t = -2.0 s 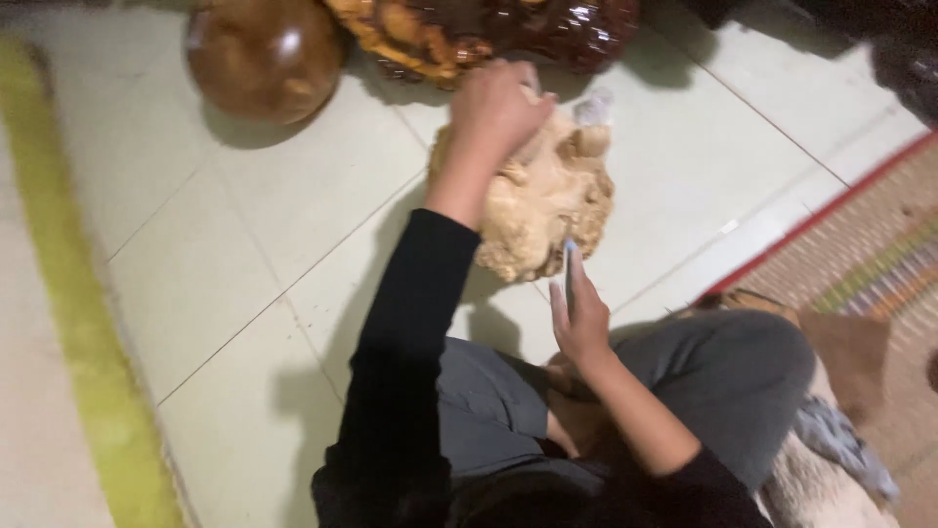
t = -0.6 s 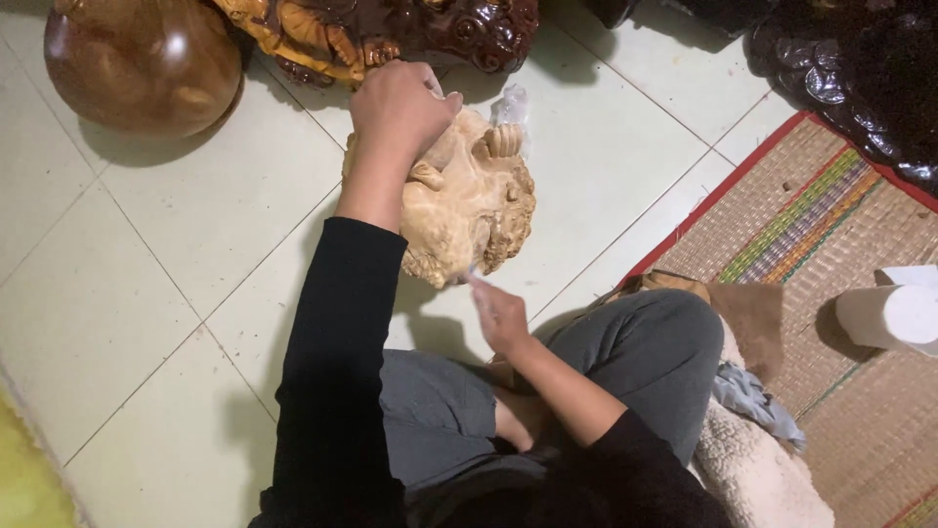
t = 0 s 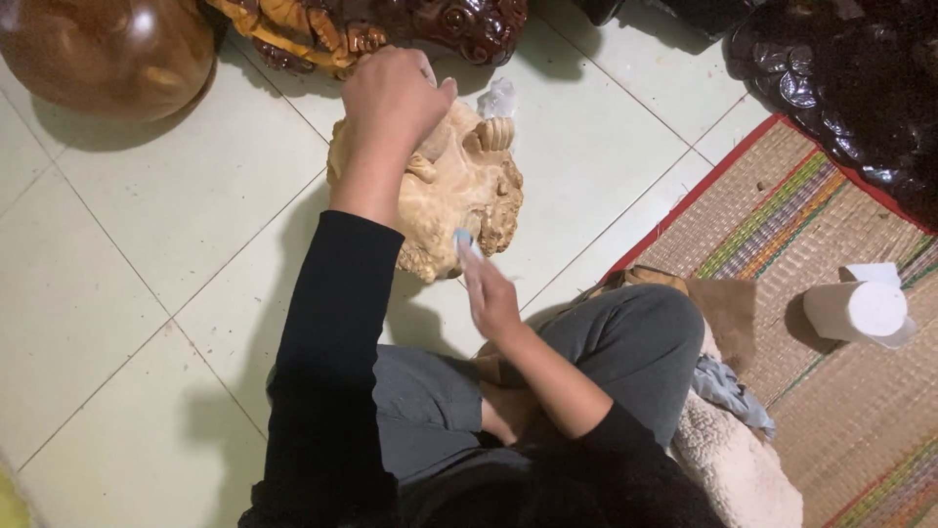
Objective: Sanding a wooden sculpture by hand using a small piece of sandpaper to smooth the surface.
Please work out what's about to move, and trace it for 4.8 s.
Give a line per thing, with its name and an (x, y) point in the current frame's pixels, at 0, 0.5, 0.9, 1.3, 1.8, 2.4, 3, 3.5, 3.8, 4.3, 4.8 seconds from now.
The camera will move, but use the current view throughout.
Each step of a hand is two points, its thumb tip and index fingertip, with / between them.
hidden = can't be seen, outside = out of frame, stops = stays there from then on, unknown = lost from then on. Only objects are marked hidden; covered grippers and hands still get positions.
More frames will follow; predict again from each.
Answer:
small folded blue-grey sandpaper: (465, 242) (467, 224) (466, 227) (469, 247) (472, 217) (472, 245) (478, 241) (479, 240) (491, 258) (526, 259) (721, 245)
pale unvarnished wooden sculpture: (432, 188) (439, 190) (431, 187) (432, 185) (431, 187) (430, 185) (432, 193) (436, 188) (443, 186) (452, 185) (458, 188)
left hand: (445, 84)/(422, 96) (453, 86)/(431, 90) (458, 85)/(435, 82) (461, 79)/(435, 84) (456, 75)/(428, 86) (453, 71)/(425, 83) (453, 76)/(428, 103) (447, 73)/(423, 97) stops
right hand: (469, 265)/(464, 234) (470, 256)/(464, 229) (469, 256)/(460, 224) (471, 275)/(463, 244) (473, 243)/(473, 208) (465, 273)/(468, 243) (470, 270)/(475, 238) (472, 269)/(474, 238) (500, 289)/(495, 262) (540, 275)/(529, 258) (715, 256)/(720, 239)

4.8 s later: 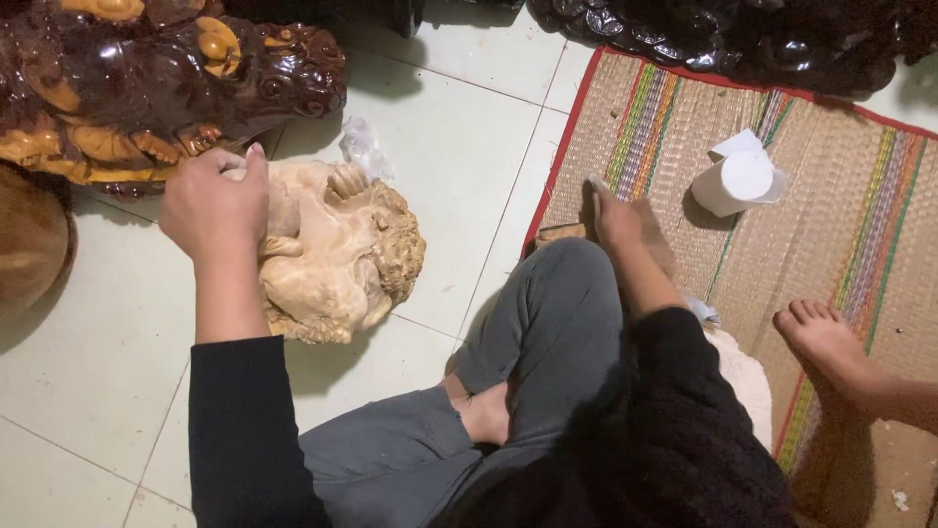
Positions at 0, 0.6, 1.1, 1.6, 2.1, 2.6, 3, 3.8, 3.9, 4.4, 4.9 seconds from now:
small folded blue-grey sandpaper: (596, 183) (599, 138) (540, 157) (375, 225) (376, 228) (367, 216) (369, 223) (369, 223) (375, 223) (330, 148) (337, 147)
pale unvarnished wooden sculpture: (322, 245) (320, 241) (311, 248) (299, 244) (295, 247) (295, 249) (290, 249) (295, 245) (293, 247) (268, 263) (271, 268)
left hand: (253, 151)/(243, 179) (256, 144)/(246, 171) (275, 168)/(263, 171) (242, 159)/(245, 161) (239, 158)/(242, 158) (241, 159)/(240, 158) (235, 161)/(243, 159) (247, 157)/(251, 157) (246, 157)/(249, 157) (224, 163)/(235, 161) (233, 161)/(241, 160)
right hand: (595, 196)/(595, 178) (597, 158)/(598, 132) (543, 159)/(544, 158) (379, 257)/(371, 228) (385, 257)/(374, 233) (379, 241)/(364, 217) (381, 248)/(364, 224) (381, 248)/(366, 231) (384, 242)/(377, 234) (364, 167)/(320, 132) (341, 166)/(334, 141)

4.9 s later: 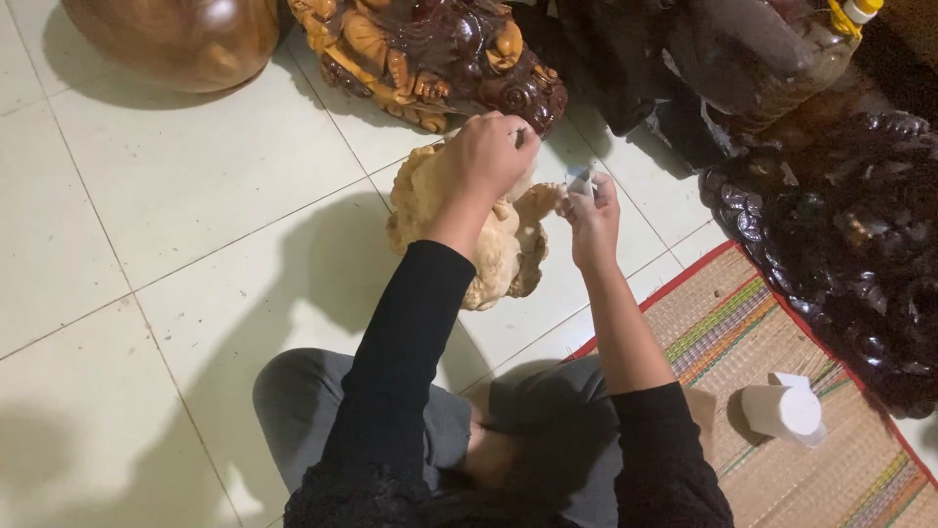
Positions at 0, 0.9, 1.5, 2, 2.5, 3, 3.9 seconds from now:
small folded blue-grey sandpaper: (580, 180) (546, 199) (552, 195) (550, 208) (549, 212) (563, 195) (551, 206)
pale unvarnished wooden sculpture: (472, 220) (469, 219) (470, 223) (489, 225) (505, 217) stops
right hand: (571, 194)/(582, 175) (541, 204)/(556, 196) (550, 198)/(562, 198) (547, 218)/(560, 216) (544, 220)/(560, 217) (555, 200)/(570, 199) (547, 221)/(559, 209)

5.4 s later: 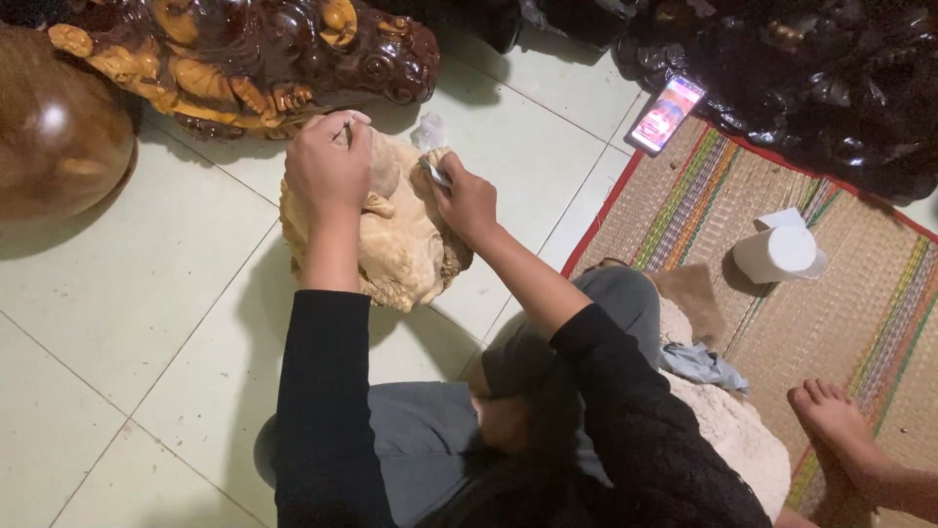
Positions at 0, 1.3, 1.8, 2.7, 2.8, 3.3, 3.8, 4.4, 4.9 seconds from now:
small folded blue-grey sandpaper: (437, 173) (439, 218) (426, 207) (427, 205) (425, 203) (502, 191) hidden hidden hidden
pale unvarnished wooden sculpture: (377, 216) (351, 231) (349, 231) (371, 220) (368, 217) (381, 222) (376, 224) (363, 231) (356, 231)
white toilet paper roll: (777, 252) (777, 252) (777, 252) (777, 252) (777, 252) (777, 252) (712, 257) (628, 225) (621, 231)
left hand: (357, 125)/(363, 124) (341, 131)/(349, 134) (340, 131)/(347, 132) (347, 131)/(354, 126) (346, 130)/(354, 124) (354, 137)/(362, 132) (347, 132)/(356, 130) stops
right hand: (431, 182)/(441, 173) (434, 223)/(440, 217) (423, 214)/(430, 204) (426, 212)/(433, 201) (421, 208)/(431, 196) (510, 205)/(498, 192) (716, 268)/(741, 235) (616, 241)/(639, 192) (615, 211)/(618, 191)

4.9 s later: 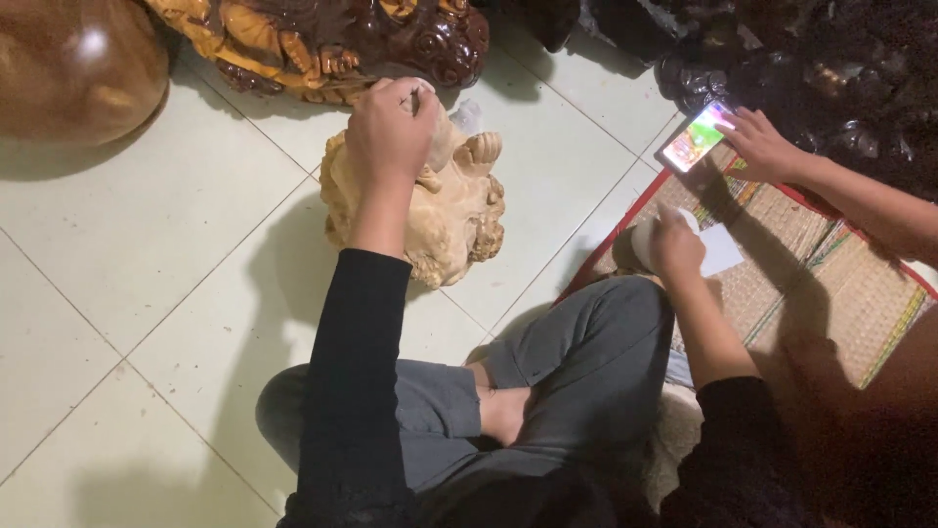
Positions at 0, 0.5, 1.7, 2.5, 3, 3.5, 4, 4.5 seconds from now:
small folded blue-grey sandpaper: hidden (487, 180) (487, 180) (479, 180) (479, 177) (485, 190) (484, 203) (483, 182)
white toilet paper roll: (664, 239) (613, 199) stops
right hand: (656, 220)/(662, 201) (484, 182)/(487, 178) (479, 189)/(488, 182) (479, 190)/(481, 180) (482, 193)/(483, 179) (486, 206)/(488, 189) (488, 218)/(486, 200) (488, 202)/(487, 185)

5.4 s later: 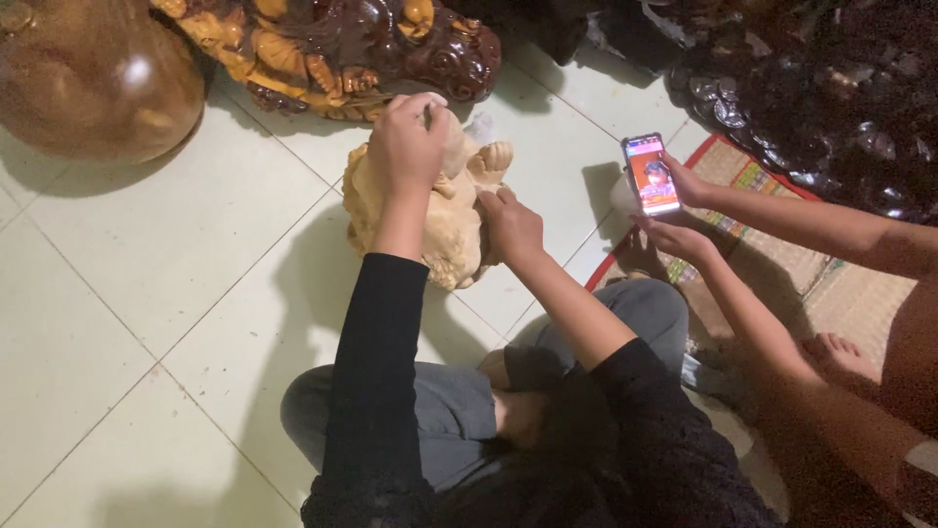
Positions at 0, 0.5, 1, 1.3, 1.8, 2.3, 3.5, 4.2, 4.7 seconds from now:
small folded blue-grey sandpaper: (481, 199) (479, 208) (485, 219) (475, 195) (469, 201) (467, 221) (494, 235) (545, 221) (578, 211)
right hand: (487, 214)/(482, 194) (482, 234)/(481, 211) (492, 234)/(483, 209) (480, 211)/(477, 194) (472, 210)/(471, 203) (478, 227)/(466, 215) (513, 247)/(498, 230) (712, 191)/(683, 198) (579, 224)/(582, 208)

